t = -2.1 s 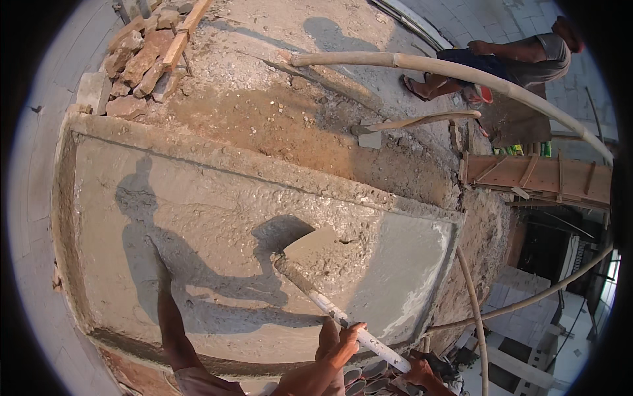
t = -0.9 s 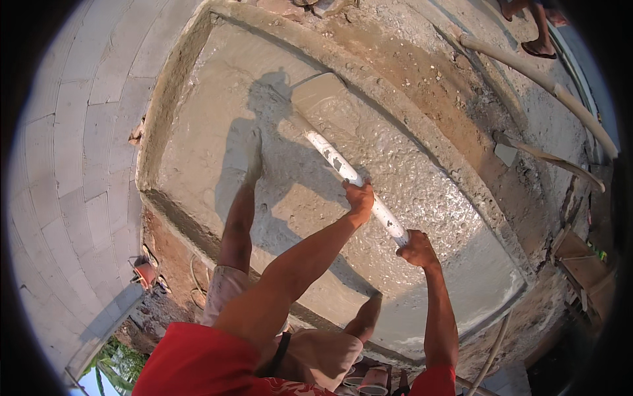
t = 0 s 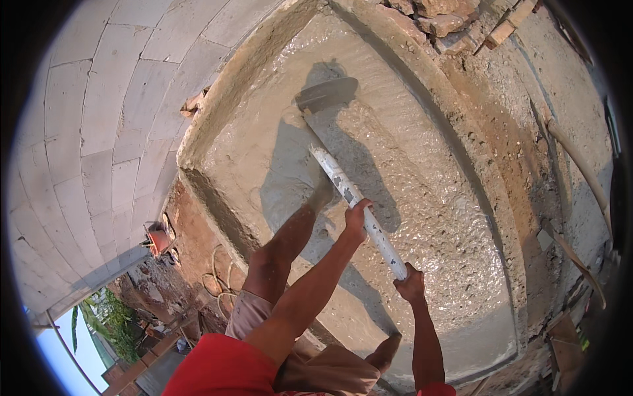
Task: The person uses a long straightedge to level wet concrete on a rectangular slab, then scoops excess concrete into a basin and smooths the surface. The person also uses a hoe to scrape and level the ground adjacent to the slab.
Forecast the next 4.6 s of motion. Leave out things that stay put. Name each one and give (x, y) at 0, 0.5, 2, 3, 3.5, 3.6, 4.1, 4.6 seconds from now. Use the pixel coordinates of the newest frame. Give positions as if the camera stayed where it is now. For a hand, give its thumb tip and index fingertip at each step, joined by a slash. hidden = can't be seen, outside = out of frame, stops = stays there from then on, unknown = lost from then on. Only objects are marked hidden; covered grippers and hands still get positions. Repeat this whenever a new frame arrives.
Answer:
hoe with white handle: (338, 178) (324, 143) (310, 107) (377, 149) (419, 305) (401, 292) (278, 130) (367, 243)
left hand: (371, 203)/(370, 205) (345, 147)/(345, 154) (338, 99)/(338, 102) (410, 171)/(407, 174) (431, 342)/(427, 337) (418, 330)/(413, 327) (299, 131)/(299, 136) (395, 265)/(390, 266)
right hand: (397, 282)/(403, 272) (384, 232)/(390, 223) (411, 125)/(405, 114) (438, 261)/(441, 249) outside/(422, 394) (404, 394)/(415, 386) (342, 203)/(347, 193) (412, 350)/(421, 340)

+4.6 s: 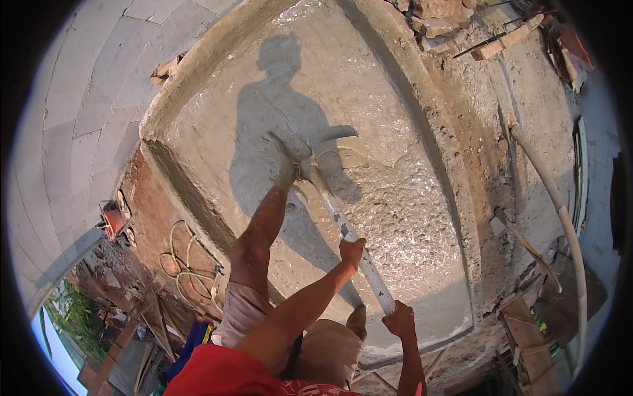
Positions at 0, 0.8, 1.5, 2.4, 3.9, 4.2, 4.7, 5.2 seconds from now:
hoe with white handle: (339, 218) (236, 138) (351, 270) (392, 290) (375, 302) stops
left hand: (364, 239)/(359, 240) (254, 141)/(255, 145) (360, 282)/(359, 283) outside unknown
right hand: (386, 317)/(393, 308) (289, 225)/(300, 213) (374, 361)/(380, 352) (366, 330)/(370, 336) (195, 273)/(194, 274) (169, 249)/(167, 245) unknown

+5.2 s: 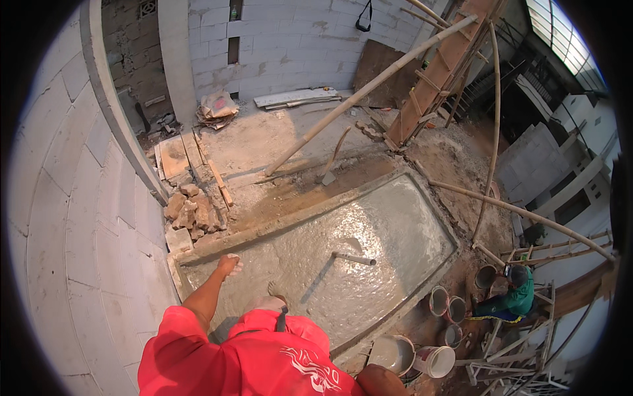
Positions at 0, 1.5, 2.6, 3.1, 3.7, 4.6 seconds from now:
hoe with white handle: (349, 257) (349, 257) (349, 257) (347, 268) (332, 261) (382, 367)
left hand: (238, 259)/(238, 259) (234, 283)/(233, 283) (298, 256)/(298, 259) (327, 278)/(326, 285) (340, 273)/(338, 273) (348, 364)/(345, 364)
right hand: outside/(371, 383) outside (346, 266)/(353, 267) (349, 296)/(353, 293) (328, 317)/(329, 314) (368, 390)/(366, 392)

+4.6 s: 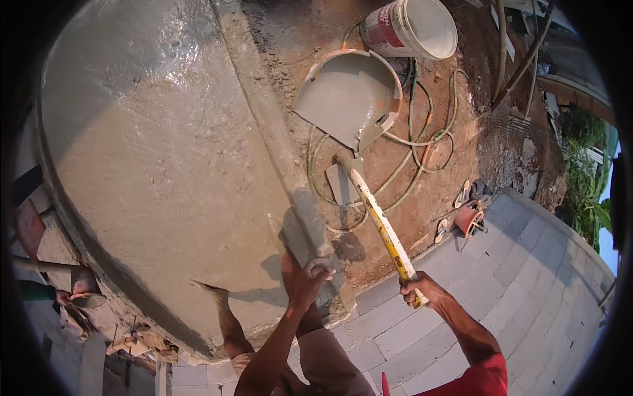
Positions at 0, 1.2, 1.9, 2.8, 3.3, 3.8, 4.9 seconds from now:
hoe with white handle: (374, 210) (383, 199) stops
cut-open orange plastic basin scoop: (348, 97) (353, 97) (192, 151) (108, 386) (100, 338) (143, 293) (141, 259)
left hand: (330, 269)/(328, 262) (235, 305)/(234, 301) (143, 345)/(130, 332) outside (105, 372)/(104, 370) (137, 302)/(149, 301) (133, 273)/(142, 272)
right hand: (402, 290)/(403, 286) (402, 105)/(404, 107) (297, 232)/(262, 190) (109, 347)/(107, 330) (114, 300)/(119, 304) (170, 272)/(173, 280) (150, 246)/(157, 247)

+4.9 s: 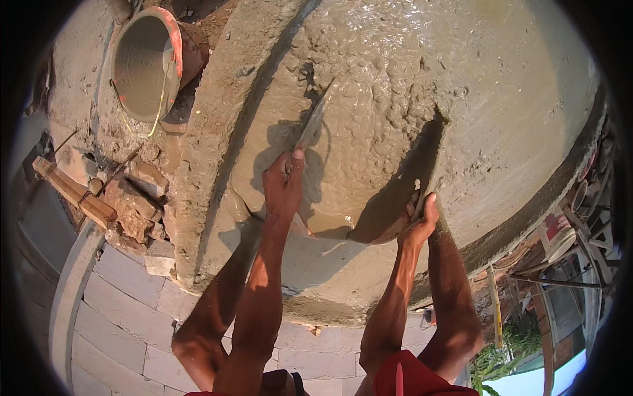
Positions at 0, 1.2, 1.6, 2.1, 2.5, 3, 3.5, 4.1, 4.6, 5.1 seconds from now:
cut-open orange plastic basin scoop: (364, 163) (176, 179) (161, 137) (282, 222) (321, 282) (349, 138) (408, 130) (417, 122) (458, 89) outside
left hand: (299, 149)/(300, 159) (122, 158)/(144, 167) (116, 138)/(128, 143) (179, 246)/(199, 233) (278, 268)/(279, 277) (307, 67)/(288, 92) (334, 84)/(343, 111) (343, 91)/(350, 111) (314, 91)/(343, 119) (83, 50)/(132, 46)
right hand: (434, 193)/(418, 193) (165, 54)/(192, 89) outside/(139, 16) (436, 222)/(406, 231) (377, 279)/(366, 285) (424, 150)/(402, 160) (461, 138)/(450, 149) (473, 134)/(464, 150) (545, 146)/(534, 175) unknown

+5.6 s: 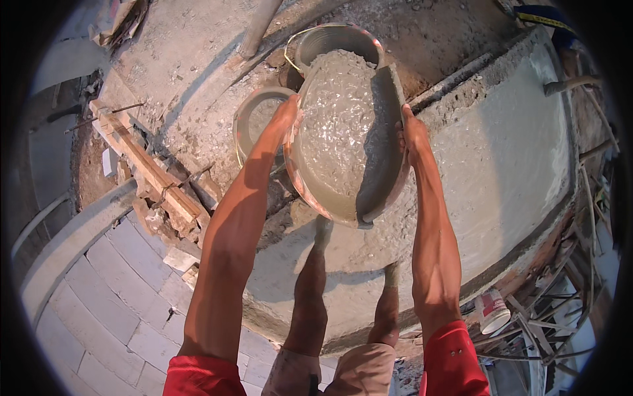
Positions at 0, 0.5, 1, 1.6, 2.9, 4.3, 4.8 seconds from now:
cut-open orange plastic basin scoop: (346, 141) (352, 141) (358, 146) (277, 195) (412, 275) (377, 220) (399, 215)
left hand: (297, 94)/(303, 109) (297, 91)/(303, 105) (284, 121)/(295, 134) (226, 164)/(235, 174) (392, 233)/(379, 242) (398, 175)/(375, 178) (404, 158)/(386, 165)
right hand: (406, 104)/(398, 126) (419, 95)/(411, 114) (430, 123)/(417, 138) (296, 121)/(306, 128) (458, 275)/(444, 280) (407, 233)/(392, 235) (429, 229)/(413, 227)

